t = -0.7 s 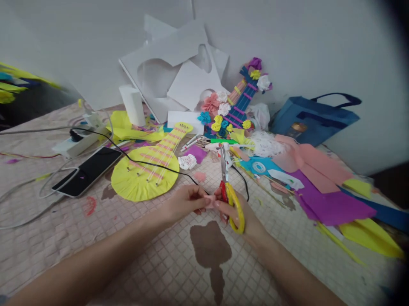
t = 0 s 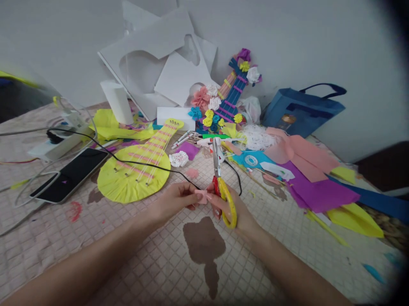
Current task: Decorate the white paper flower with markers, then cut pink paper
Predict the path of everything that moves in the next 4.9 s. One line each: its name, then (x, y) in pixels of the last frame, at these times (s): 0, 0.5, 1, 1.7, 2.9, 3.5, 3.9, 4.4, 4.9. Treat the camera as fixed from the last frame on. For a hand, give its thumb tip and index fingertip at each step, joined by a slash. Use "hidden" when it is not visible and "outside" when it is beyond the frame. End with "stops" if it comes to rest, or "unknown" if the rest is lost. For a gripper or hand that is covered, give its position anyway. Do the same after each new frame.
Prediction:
yellow and red scissors: (219, 180) (221, 180) (218, 186) (207, 198) stops
small pink paper piece: (201, 197) (202, 197) (191, 177) (183, 170) stops
left hand: (207, 197)/(199, 200) (207, 197)/(201, 202) (195, 178)/(187, 183) (186, 169)/(180, 174) stops
right hand: (206, 194)/(211, 192) (207, 194)/(212, 191) (211, 194)/(207, 197) (200, 211)/(206, 211) (199, 209)/(208, 212) (200, 211)/(208, 211) (202, 212)/(211, 213) stops

